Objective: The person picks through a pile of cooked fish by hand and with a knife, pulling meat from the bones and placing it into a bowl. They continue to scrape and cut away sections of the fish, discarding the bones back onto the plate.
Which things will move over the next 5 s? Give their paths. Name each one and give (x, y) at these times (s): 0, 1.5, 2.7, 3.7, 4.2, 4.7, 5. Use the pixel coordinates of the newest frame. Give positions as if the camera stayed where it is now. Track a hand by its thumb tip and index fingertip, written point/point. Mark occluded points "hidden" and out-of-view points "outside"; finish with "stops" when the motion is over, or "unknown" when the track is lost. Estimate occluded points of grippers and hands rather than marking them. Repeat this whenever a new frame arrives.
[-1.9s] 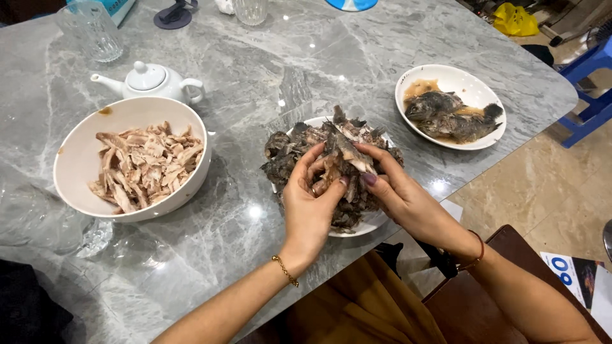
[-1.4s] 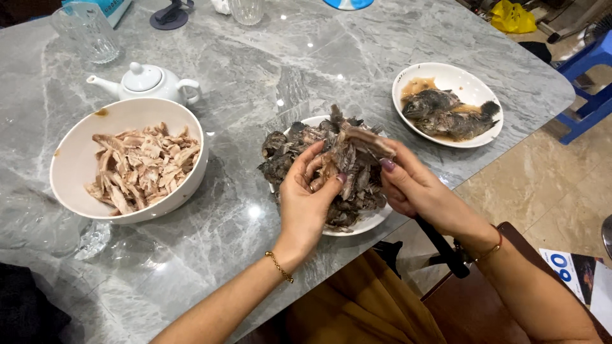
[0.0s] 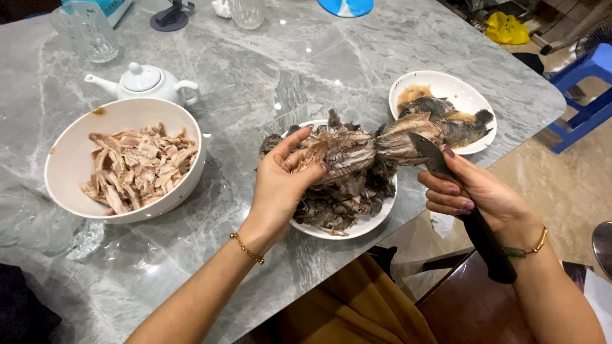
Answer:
black-handled kitchen knife: (466, 207) (436, 220) (412, 229) (424, 221) (427, 222) (434, 212) (436, 217)
piece of cooked fish: (382, 145) (344, 174) (340, 164) (348, 184) (348, 184) (341, 190) (325, 165)
left hand: (323, 167)/(310, 127) (334, 177)/(342, 151) (329, 171)/(332, 149) (338, 184)/(347, 164) (341, 186)/(347, 165) (331, 189)/(338, 167) (312, 165)/(312, 145)
right hand: (448, 147)/(450, 175) (369, 192)/(344, 173) (391, 175)/(365, 152) (377, 195)/(359, 156) (379, 186)/(362, 162) (387, 176)/(365, 153) (387, 172)/(378, 161)

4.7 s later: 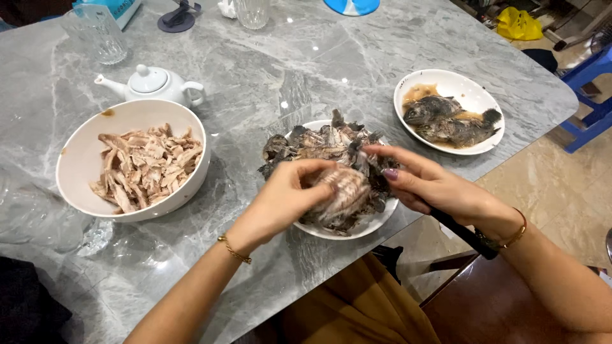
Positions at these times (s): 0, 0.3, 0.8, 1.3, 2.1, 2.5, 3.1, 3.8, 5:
black-handled kitchen knife: (436, 213) (439, 218) (442, 227) (404, 225) (400, 231) (401, 228) (398, 229) (398, 226) (406, 219)
piece of cooked fish: (342, 190) (326, 165) (326, 162) (329, 156) (337, 164) (342, 171) stops
left hand: (332, 189)/(340, 167) (313, 166)/(313, 145) (318, 162)/(316, 142) (327, 169)/(322, 146) (331, 176)/(331, 156) (334, 180)/(338, 164) (337, 182)/(342, 169) (337, 180)/(341, 163) (333, 175)/(337, 160)
right hand: (389, 176)/(367, 153) (389, 172)/(380, 161) (393, 178)/(373, 167) (369, 200)/(352, 156) (363, 199)/(357, 152) (362, 197)/(356, 154) (363, 191)/(354, 156) (382, 174)/(354, 157) (404, 170)/(371, 171)

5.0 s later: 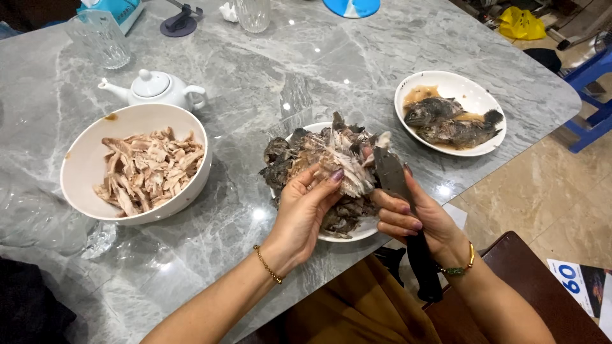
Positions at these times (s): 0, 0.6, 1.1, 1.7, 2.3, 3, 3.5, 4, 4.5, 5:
black-handled kitchen knife: (409, 222) (439, 192) (263, 155) (429, 218) (405, 224) (402, 230) (407, 233) (400, 231) (397, 236) (410, 229)
piece of cooked fish: (346, 172) (339, 169) (342, 179) (333, 169) (337, 174) stops
small strip of fish meat: (381, 143) (405, 115) hidden hidden hidden hidden hidden hidden hidden hidden
left hand: (335, 178)/(339, 163) (329, 177)/(330, 160) (334, 170)/(332, 165) (323, 176)/(322, 159) (327, 181)/(325, 164) (328, 182)/(329, 167) (325, 179)/(324, 164) stops
right hand: (407, 172)/(374, 173) (438, 137)/(380, 123) (170, 147)/(163, 110) (372, 180)/(352, 145) (365, 199)/(350, 159) (362, 191)/(347, 160) (371, 196)/(354, 160) (366, 199)/(352, 164) (369, 192)/(354, 163) (398, 174)/(376, 147)

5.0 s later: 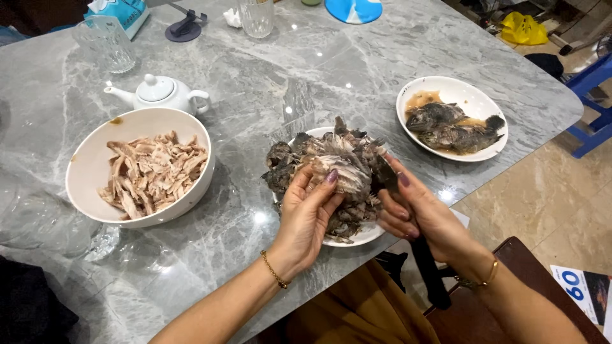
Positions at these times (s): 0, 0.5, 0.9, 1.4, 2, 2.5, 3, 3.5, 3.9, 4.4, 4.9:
black-handled kitchen knife: (413, 232) (277, 165) (259, 158) (435, 181) (454, 204) (460, 204) (456, 224) (442, 229) (432, 224) (424, 222) (422, 221)
piece of cooked fish: (341, 175) (347, 183) (346, 178) (323, 189) (352, 185) (362, 171) (365, 155) (355, 158) stops
left hand: (330, 178)/(327, 166) (334, 181)/(331, 169) (338, 178)/(331, 166) (318, 196)/(316, 176) (330, 196)/(318, 163) (352, 191)/(347, 168) (350, 176)/(351, 167) (345, 174)/(351, 161) (347, 178)/(353, 167) (350, 178)/(363, 175) (347, 180)/(360, 174)
right hand: (402, 177)/(380, 151) (217, 177)/(194, 138) (199, 171)/(174, 142) (375, 175)/(341, 138) (415, 195)/(379, 179) (411, 169)/(377, 158) (425, 169)/(388, 163) (409, 202)/(392, 159) (394, 204)/(385, 156) (382, 204)/(371, 154) (380, 198)/(367, 152)

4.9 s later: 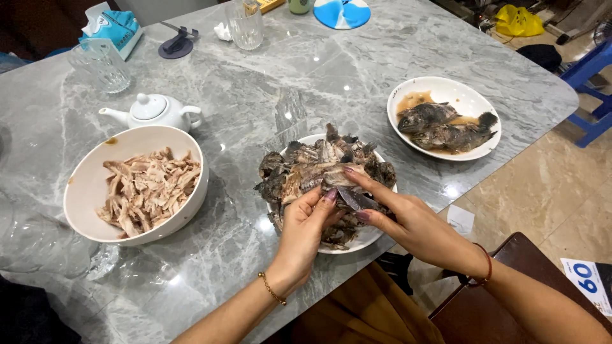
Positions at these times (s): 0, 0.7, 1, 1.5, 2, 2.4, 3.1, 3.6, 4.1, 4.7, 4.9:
black-handled kitchen knife: (404, 237) (403, 236) (404, 234) (409, 235) (398, 239) (400, 235) (401, 240) (403, 235) (402, 232) (415, 231) (406, 232)
piece of cooked fish: (340, 178) (345, 179) (351, 182) (347, 184) (345, 185) (344, 184) (346, 190) (337, 177) (337, 181) (335, 179) (333, 183)
left hand: (330, 197)/(344, 190) (334, 202)/(344, 189) (336, 203)/(340, 185) (333, 199)/(333, 178) (325, 191)/(338, 178) (324, 193)/(335, 179) (327, 192)/(330, 180) (327, 185)/(328, 169) (323, 178)/(327, 174) (322, 179)/(321, 163) (325, 182)/(322, 164)
right hand: (361, 216)/(347, 170) (360, 206)/(347, 172) (360, 198)/(348, 170) (375, 191)/(351, 174) (361, 210)/(356, 171) (365, 202)/(352, 172) (362, 214)/(350, 179) (360, 209)/(356, 168) (354, 217)/(350, 166) (369, 222)/(361, 172) (360, 227)/(345, 174)

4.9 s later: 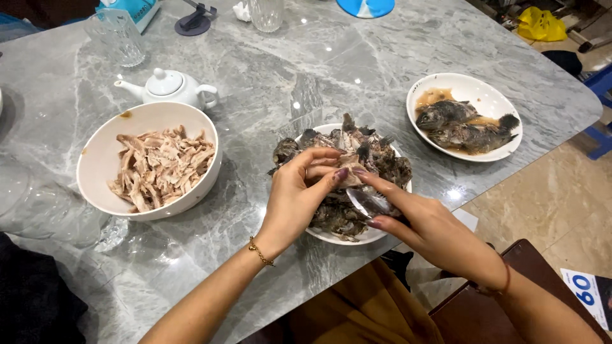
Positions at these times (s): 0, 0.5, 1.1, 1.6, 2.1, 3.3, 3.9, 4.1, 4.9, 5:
black-handled kitchen knife: (421, 231) (410, 227) (427, 230) (422, 236) (428, 238) (409, 232) (408, 231) (414, 232) (420, 232) (423, 232)
left hand: (340, 175)/(338, 157) (338, 172)/(341, 152) (339, 169)/(340, 149) (342, 181)/(342, 156) (350, 189)/(344, 156) (344, 190)/(342, 153) (347, 189)/(344, 152) (346, 188)/(341, 152) (350, 185)/(352, 164) (348, 182)/(352, 163)
right hand: (372, 223)/(362, 168) (365, 215)/(357, 174) (386, 195)/(372, 162) (377, 206)/(361, 175) (389, 194)/(374, 175) (370, 213)/(357, 172) (373, 208)/(359, 176) (382, 199)/(365, 172) (402, 186)/(376, 166) (404, 187)/(377, 167)

